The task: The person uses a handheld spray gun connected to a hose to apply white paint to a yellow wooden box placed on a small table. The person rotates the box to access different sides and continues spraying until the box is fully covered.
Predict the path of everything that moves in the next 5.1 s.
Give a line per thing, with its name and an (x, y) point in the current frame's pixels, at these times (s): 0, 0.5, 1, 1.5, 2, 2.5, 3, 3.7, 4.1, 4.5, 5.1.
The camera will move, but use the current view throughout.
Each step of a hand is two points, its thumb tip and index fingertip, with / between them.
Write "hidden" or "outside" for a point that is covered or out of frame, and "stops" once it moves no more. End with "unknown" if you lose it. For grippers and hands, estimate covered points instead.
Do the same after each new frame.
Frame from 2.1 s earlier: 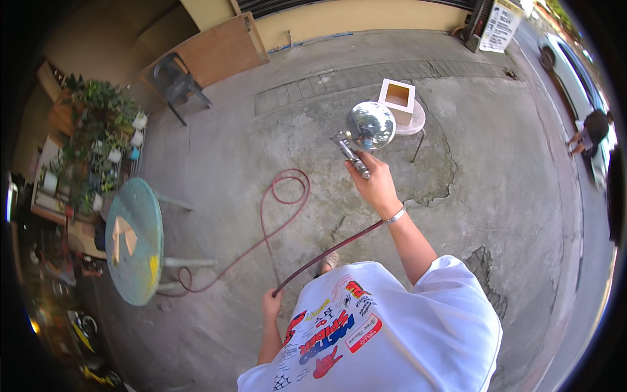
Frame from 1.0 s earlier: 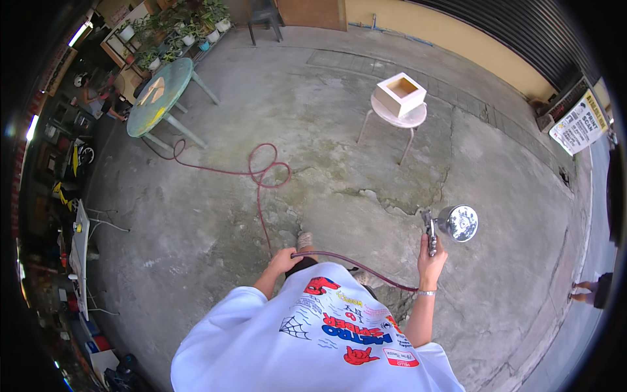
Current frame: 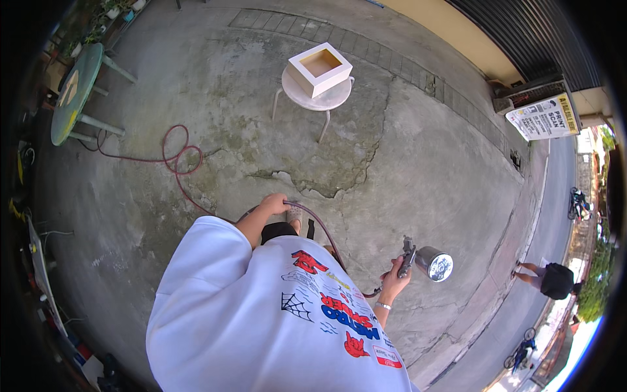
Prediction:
metal spray gun with paint cup: (423, 261) (430, 184) (410, 175) (399, 164) (398, 170) (356, 179) (311, 177) (238, 164) (212, 143) (167, 116) (180, 102)
red air hose: (182, 188) (205, 198) (238, 202) (278, 220) (270, 229) (260, 236) (222, 238) (167, 219) (149, 208) (129, 195) (135, 136)
left hand: (289, 209)/(283, 207) (260, 210)/(258, 215) (326, 277)/(330, 277) (304, 239)/(308, 239) (310, 281)/(313, 281) (295, 303)/(304, 305) (277, 304)/(283, 303) (220, 297)/(232, 299) (160, 281)/(167, 284) (96, 211)/(102, 211) (127, 223)/(130, 229)
right hand: (400, 256)/(399, 258) (410, 190)/(412, 189) (398, 188)/(401, 181) (389, 183)/(391, 178) (385, 189)/(388, 186) (351, 202)/(354, 197) (308, 202)/(310, 196) (242, 181)/(244, 173) (208, 166)/(215, 157) (162, 137)/(167, 129) (168, 116)/(177, 112)

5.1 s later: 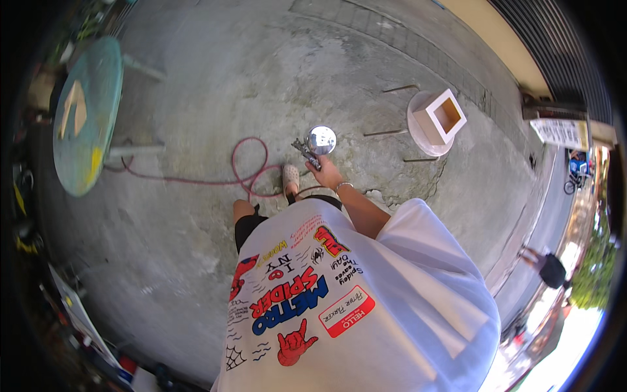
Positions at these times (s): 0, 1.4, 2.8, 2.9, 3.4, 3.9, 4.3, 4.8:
metal spray gun with paint cup: (315, 145) outside (423, 137) (420, 134) (411, 139) (412, 153) (405, 197) (409, 194)
red air hose: (249, 186) hidden (394, 103) (391, 104) (382, 106) (389, 108) (386, 135) (382, 125)
white-painted wooden box: (441, 118) (441, 118) (441, 118) (441, 118) (437, 113) (431, 99) (419, 114) (422, 128)
left hand: (235, 274)/(240, 279) (341, 81)/(338, 80) (437, 103)/(432, 103) (436, 111)/(431, 110) (438, 104)/(433, 107) (418, 71)/(416, 78) (406, 88)/(409, 95) (377, 142)/(374, 150)
right hand: (304, 164)/(310, 157) (412, 3)/(423, 8) (413, 116)/(401, 130) (412, 114)/(398, 128) (402, 116)/(388, 128) (403, 126)/(393, 145) (395, 177)/(397, 184) (396, 173)/(400, 178)

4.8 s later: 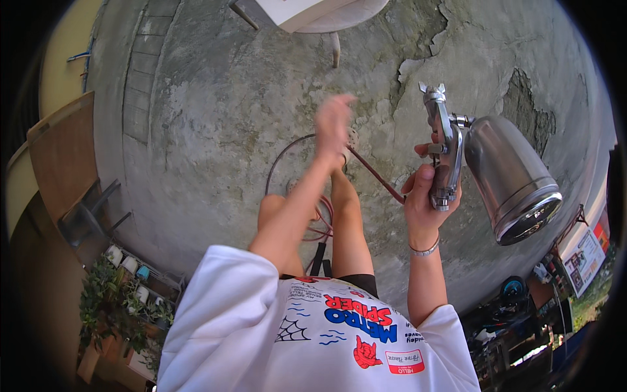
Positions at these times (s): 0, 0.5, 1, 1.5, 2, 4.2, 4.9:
metal spray gun with paint cup: (480, 162) (528, 175) (508, 154) (519, 132) (472, 75) (450, 14) (358, 34)
red air hose: (299, 140) (323, 204) (332, 185) (345, 147) (323, 113) (321, 97) (291, 122)
left hand: (334, 105)/(348, 107) (316, 190)/(308, 187) (276, 183)/(269, 179) (269, 129)/(268, 128) (252, 96)/(248, 104) (265, 115)/(256, 120) (223, 138)/(226, 138)
right hand: (423, 161)/(434, 137) (464, 162)/(468, 143) (466, 157)/(471, 148) (480, 130)/(478, 127) (444, 76)/(438, 77) (418, 15)/(420, 23) (334, 58)/(340, 59)

